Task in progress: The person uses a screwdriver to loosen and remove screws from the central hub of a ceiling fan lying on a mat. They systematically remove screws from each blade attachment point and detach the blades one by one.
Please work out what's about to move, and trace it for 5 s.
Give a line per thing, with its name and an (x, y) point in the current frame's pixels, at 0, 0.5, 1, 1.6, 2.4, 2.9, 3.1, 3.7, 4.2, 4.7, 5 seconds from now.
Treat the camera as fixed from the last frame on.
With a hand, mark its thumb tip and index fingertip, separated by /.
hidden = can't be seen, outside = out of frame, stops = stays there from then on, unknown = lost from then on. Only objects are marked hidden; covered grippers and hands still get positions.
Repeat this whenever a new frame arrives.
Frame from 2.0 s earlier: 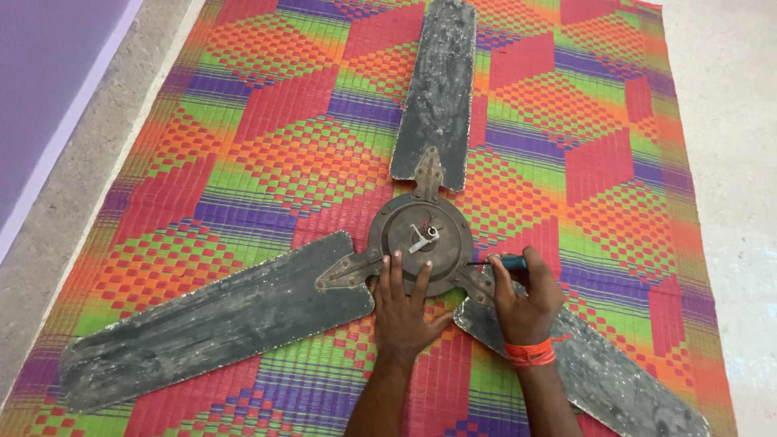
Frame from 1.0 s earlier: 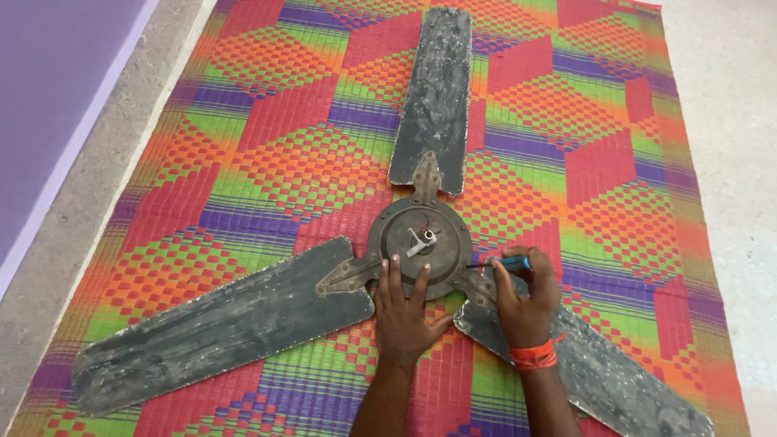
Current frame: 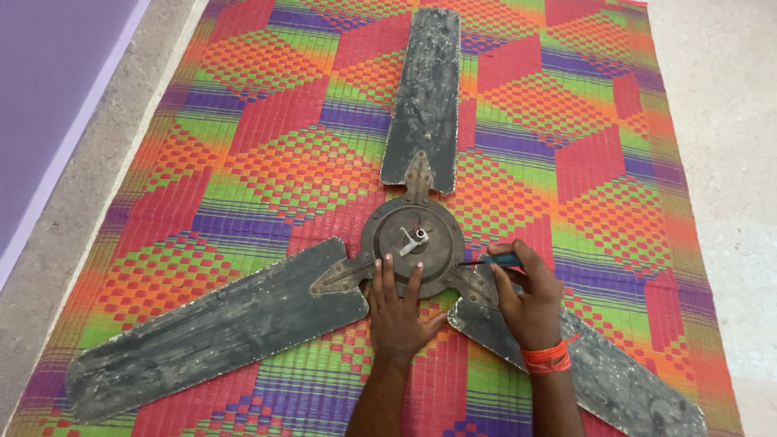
right hand: (494, 265)/(508, 238) (486, 270)/(500, 244) (490, 267)/(510, 245) (492, 267)/(511, 249) (487, 269)/(497, 257) (490, 252)/(509, 238) (488, 254)/(501, 240) (502, 268)/(508, 250) (502, 267)/(513, 241) (503, 265)/(509, 260) (514, 265)/(513, 262)

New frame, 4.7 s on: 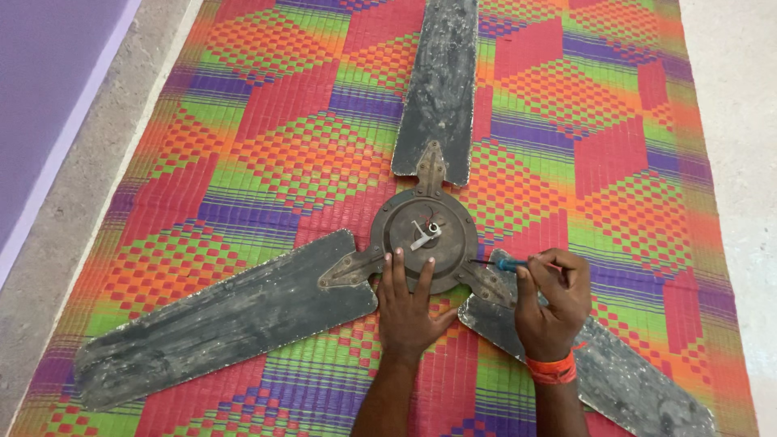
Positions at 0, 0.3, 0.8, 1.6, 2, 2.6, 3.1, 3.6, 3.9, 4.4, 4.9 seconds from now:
right hand: (520, 264)/(527, 259) (531, 264)/(531, 261) (530, 265)/(539, 263) (537, 265)/(547, 253) (530, 265)/(545, 261) (536, 263)/(546, 263) (532, 264)/(545, 259) (536, 264)/(556, 253) (516, 271)/(539, 261) (518, 266)/(542, 270) (514, 267)/(534, 272)

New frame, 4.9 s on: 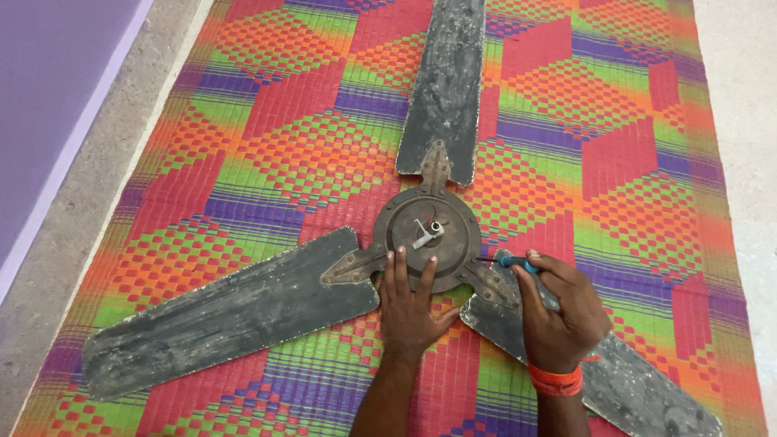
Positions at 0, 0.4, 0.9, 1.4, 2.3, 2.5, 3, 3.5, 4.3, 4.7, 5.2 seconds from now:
right hand: (516, 265)/(536, 270) (516, 266)/(536, 276) (514, 267)/(534, 275) (525, 263)/(539, 266) (527, 259)/(543, 256) (536, 261)/(545, 258) (537, 260)/(539, 257) (530, 270)/(534, 268) (523, 262)/(542, 260) (520, 263)/(537, 256) (518, 264)/(539, 255)

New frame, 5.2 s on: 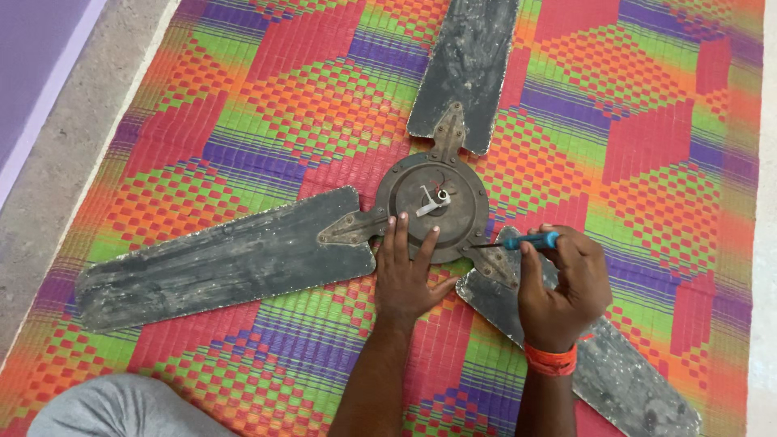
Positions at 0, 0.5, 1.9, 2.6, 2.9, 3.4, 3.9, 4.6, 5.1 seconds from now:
blue-handled screwdriver: (515, 243) (499, 242) (504, 244) (501, 242) (503, 242) (502, 239) (521, 234) (516, 238) (516, 239)
right hand: (526, 242)/(550, 234) (504, 241)/(527, 237) (509, 242)/(529, 242) (502, 246)/(519, 242) (514, 246)/(526, 237) (506, 244)/(522, 237) (530, 236)/(550, 236) (518, 238)/(545, 242) (517, 240)/(543, 242)

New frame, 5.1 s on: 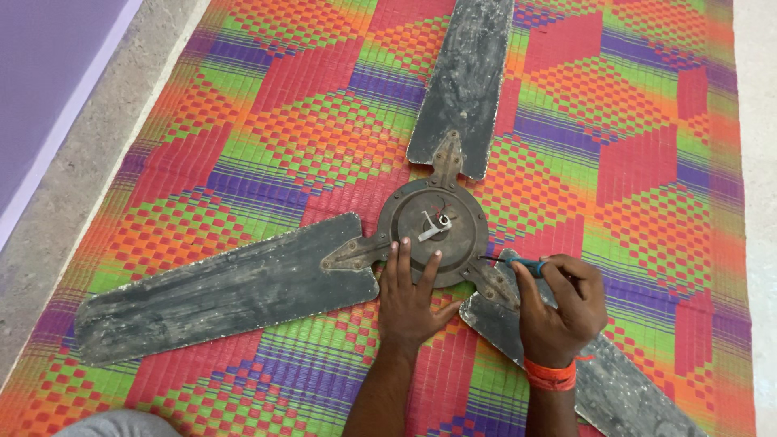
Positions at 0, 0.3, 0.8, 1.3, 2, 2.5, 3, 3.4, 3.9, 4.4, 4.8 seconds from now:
blue-handled screwdriver: (515, 263) (515, 263) (514, 262) (519, 258) (500, 258) (499, 257) (529, 264) (489, 272) (494, 276) (513, 277) (562, 270)
worn grey fan blade: (591, 370) (591, 370) (591, 370) (591, 370) (591, 370) (591, 370) (591, 370) (588, 364) (594, 359) (609, 365) (598, 368)
right hand: (515, 265)/(541, 266) (514, 265)/(539, 267) (518, 262)/(539, 263) (527, 261)/(553, 250) (523, 259)/(524, 253) (499, 267)/(511, 242) (514, 265)/(532, 250) (465, 286)/(490, 264) (479, 287)/(497, 260) (500, 293)/(515, 266) (545, 257)/(543, 257)

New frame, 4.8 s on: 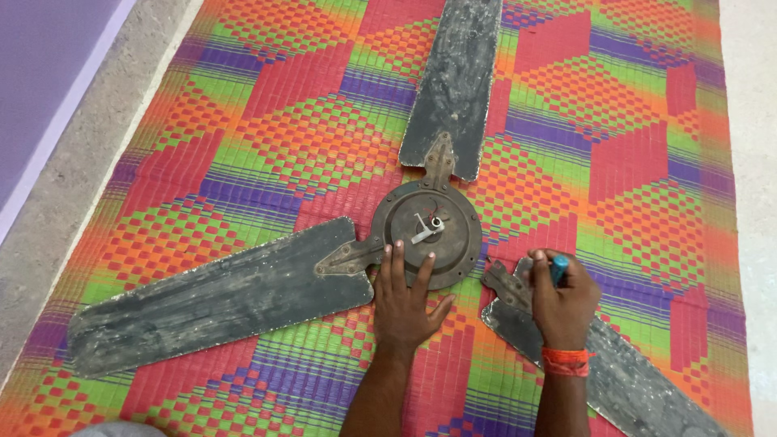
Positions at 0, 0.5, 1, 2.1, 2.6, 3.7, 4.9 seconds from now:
blue-handled screwdriver: (556, 269) (517, 269) (522, 259) (459, 270) (440, 289) (429, 303) (456, 301)
left hand: (453, 296)/(431, 253) (452, 297)/(431, 254) (452, 298)/(431, 254) (333, 306)/(345, 295) (302, 257)/(309, 250) (405, 248)/(408, 260) (413, 300)/(376, 246)
right hand: (539, 256)/(537, 257) (496, 266)/(500, 267) (504, 258)/(510, 243) (432, 277)/(458, 256) (421, 293)/(440, 272) (409, 308)/(424, 291) (426, 301)/(469, 284)

